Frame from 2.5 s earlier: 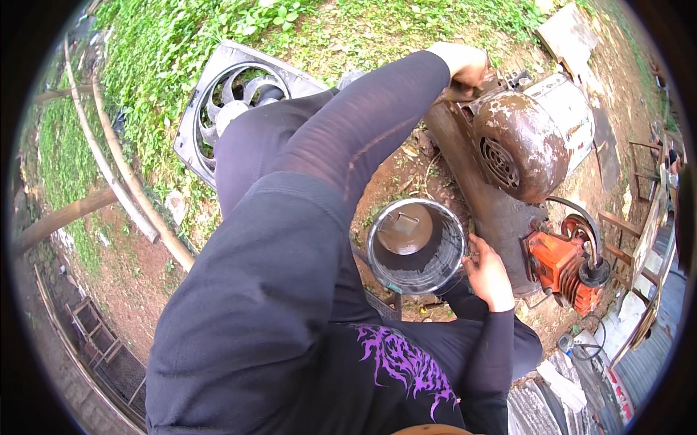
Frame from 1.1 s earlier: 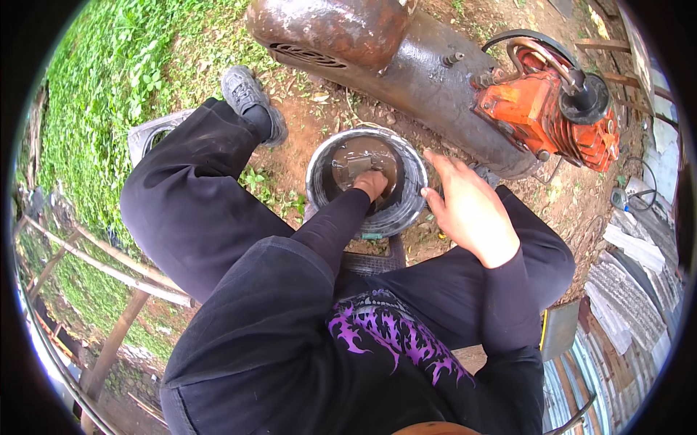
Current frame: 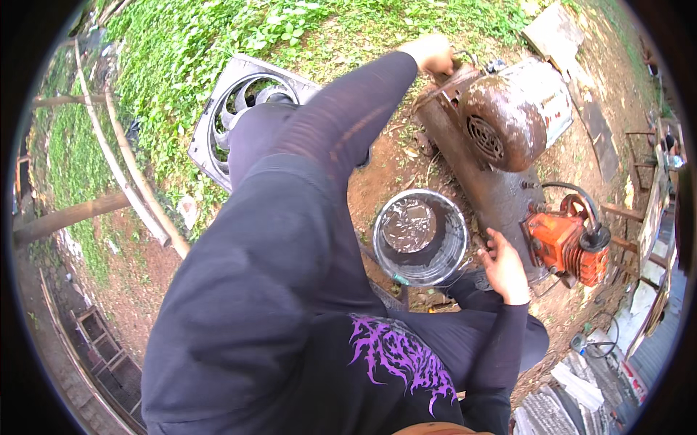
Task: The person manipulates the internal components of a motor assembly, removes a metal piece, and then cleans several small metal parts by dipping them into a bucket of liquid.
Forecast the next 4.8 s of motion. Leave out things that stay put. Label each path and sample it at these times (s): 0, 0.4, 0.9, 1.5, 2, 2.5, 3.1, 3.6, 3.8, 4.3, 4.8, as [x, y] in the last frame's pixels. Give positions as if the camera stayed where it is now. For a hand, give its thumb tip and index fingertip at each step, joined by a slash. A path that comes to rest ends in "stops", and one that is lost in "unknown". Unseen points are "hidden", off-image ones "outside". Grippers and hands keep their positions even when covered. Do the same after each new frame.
small wet piece of sandpaper: [444, 74] hidden hidden hidden [489, 85] [489, 85] [490, 86] hidden hidden hidden hidden
left hand: [448, 73]/[441, 65] [468, 81]/[469, 79] [473, 83]/[473, 79] [484, 80]/[483, 77] [480, 86]/[480, 82] [474, 92]/[473, 87] [479, 87]/[477, 84] [479, 90]/[475, 87] [478, 95]/[472, 96] [485, 96]/[475, 100] [485, 97]/[478, 103]
right hand: [481, 253]/[490, 230] [487, 248]/[496, 225] [484, 247]/[492, 224] [480, 246]/[486, 224] [479, 251]/[485, 229] [479, 250]/[485, 230] [472, 247]/[476, 226] [467, 243]/[471, 224] stops

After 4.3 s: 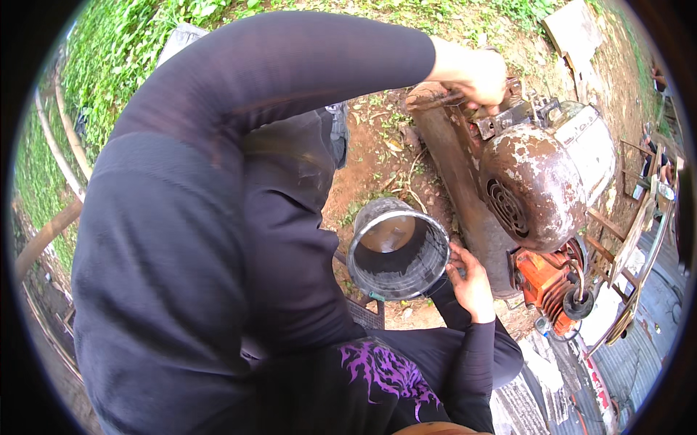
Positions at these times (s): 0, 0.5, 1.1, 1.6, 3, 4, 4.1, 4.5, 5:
small wet piece of sandpaper: hidden hidden [508, 95] hidden [398, 203] [510, 89] [506, 94] [495, 103] [462, 103]
left hand: [501, 108]/[487, 109] [500, 109]/[488, 113] [506, 104]/[500, 108] [408, 134]/[398, 130] [387, 201]/[386, 191] [506, 94]/[500, 91] [506, 100]/[497, 97] [504, 95]/[495, 94] [491, 100]/[481, 96]
right hand: [448, 268]/[453, 244] [447, 268]/[453, 245] [447, 269]/[453, 245] [451, 272]/[457, 248] [459, 299]/[470, 275] [450, 277]/[458, 253] stops

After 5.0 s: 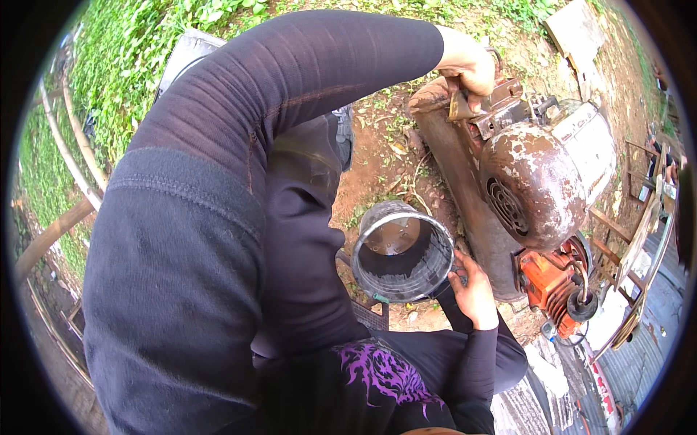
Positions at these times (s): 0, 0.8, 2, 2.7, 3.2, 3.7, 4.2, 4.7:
small wet piece of sandpaper: [462, 104] [512, 84] hidden [508, 90] [505, 78] [500, 64] [476, 90] [419, 103]
left hand: [491, 100]/[481, 96] [494, 98]/[493, 98] [490, 102]/[480, 95] [501, 90]/[498, 90] [509, 91]/[497, 84] [494, 90]/[491, 78] [460, 94]/[470, 94] [440, 124]/[441, 119]
right hand: [452, 275]/[459, 251] [452, 277]/[460, 253] [449, 274]/[457, 249] [449, 272]/[456, 248] [449, 271]/[455, 247] [459, 280]/[469, 254] [459, 289]/[470, 263] [456, 299]/[470, 273]

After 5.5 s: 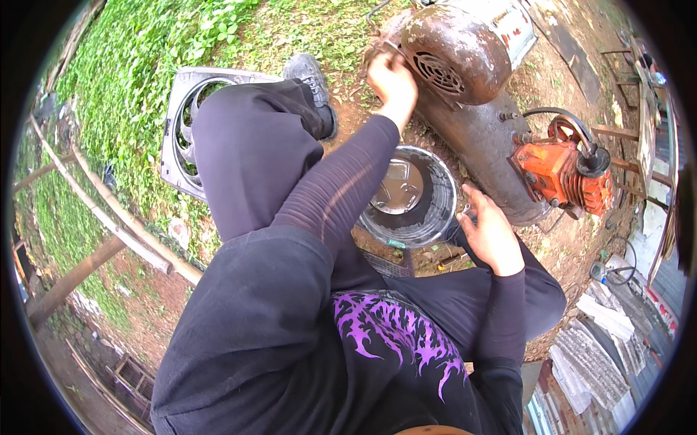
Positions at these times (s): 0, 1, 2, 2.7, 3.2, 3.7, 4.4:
small wet piece of sandpaper: [383, 54] [383, 51] hidden [383, 137] [394, 71] [392, 45] [418, 79]
left hand: [393, 58]/[391, 57] [408, 66]/[407, 62] [392, 191]/[389, 190] [390, 125]/[391, 125] [397, 70]/[393, 63] [389, 32]/[384, 31] [414, 74]/[412, 71]
right hand: [461, 217]/[467, 186] [458, 221]/[464, 191] [472, 221]/[479, 194] [464, 213]/[468, 183] [463, 208]/[468, 179] [466, 206]/[469, 177] [461, 203]/[465, 175]

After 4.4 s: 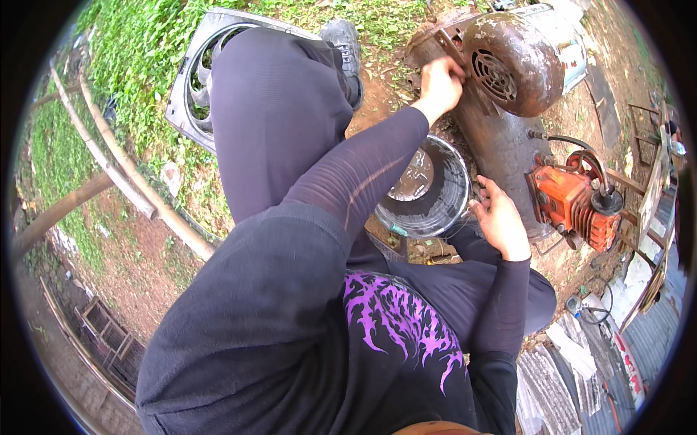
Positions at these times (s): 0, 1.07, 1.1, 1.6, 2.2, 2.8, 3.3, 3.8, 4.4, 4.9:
small wet piece of sandpaper: [457, 74] [453, 76] [441, 67] [448, 77] [462, 89] [432, 42] [441, 43] [430, 53] [442, 50] [445, 176]
left hand: [454, 67]/[453, 64] [455, 80]/[455, 75] [447, 72]/[446, 66] [442, 65]/[446, 64] [456, 74]/[454, 74] [439, 51]/[434, 50] [444, 52]/[440, 49] [437, 59]/[432, 55] [450, 57]/[442, 50] [437, 182]/[433, 172]

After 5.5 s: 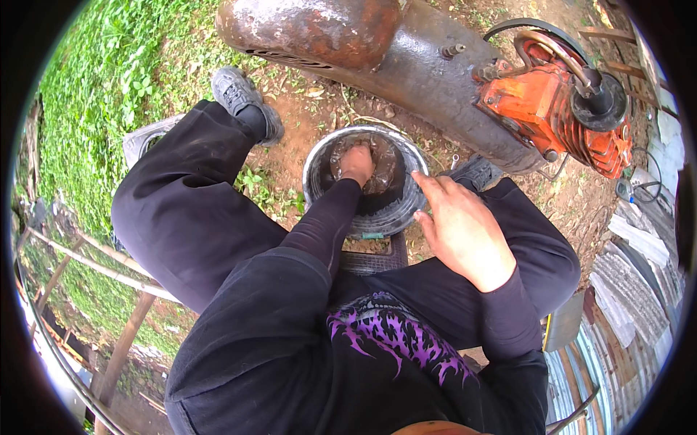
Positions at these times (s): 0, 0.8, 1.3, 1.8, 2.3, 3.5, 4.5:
small wet piece of sandpaper: [369, 105] [331, 47] [306, 48] [276, 46] [292, 56] [309, 62] [361, 60]
left hand: [370, 165]/[368, 158] [345, 47]/[333, 42] [302, 44]/[302, 39] [279, 40]/[275, 33] [298, 56]/[294, 48] [312, 58]/[303, 54] [357, 72]/[360, 58]
right hand: [427, 213]/[426, 174] [422, 204]/[422, 169] [416, 213]/[415, 175] [407, 208]/[403, 172] [412, 205]/[406, 167] [412, 199]/[408, 164] [406, 197]/[402, 161]

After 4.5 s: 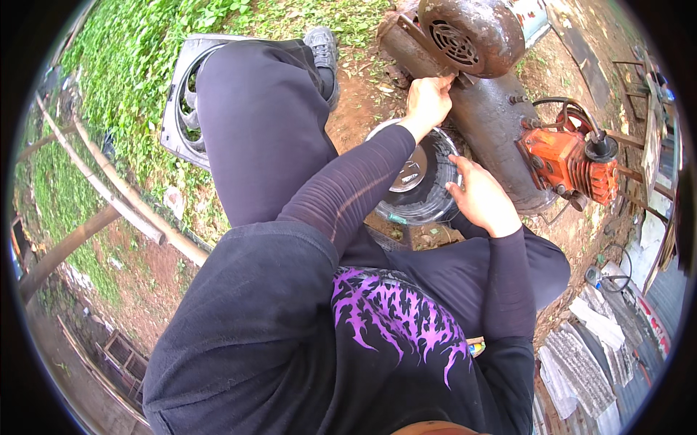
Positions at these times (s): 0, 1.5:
small wet piece of sandpaper: [449, 78] [463, 129]
left hand: [442, 84]/[448, 76] [458, 127]/[464, 112]
right hand: [453, 186]/[457, 159] [481, 147]/[481, 142]

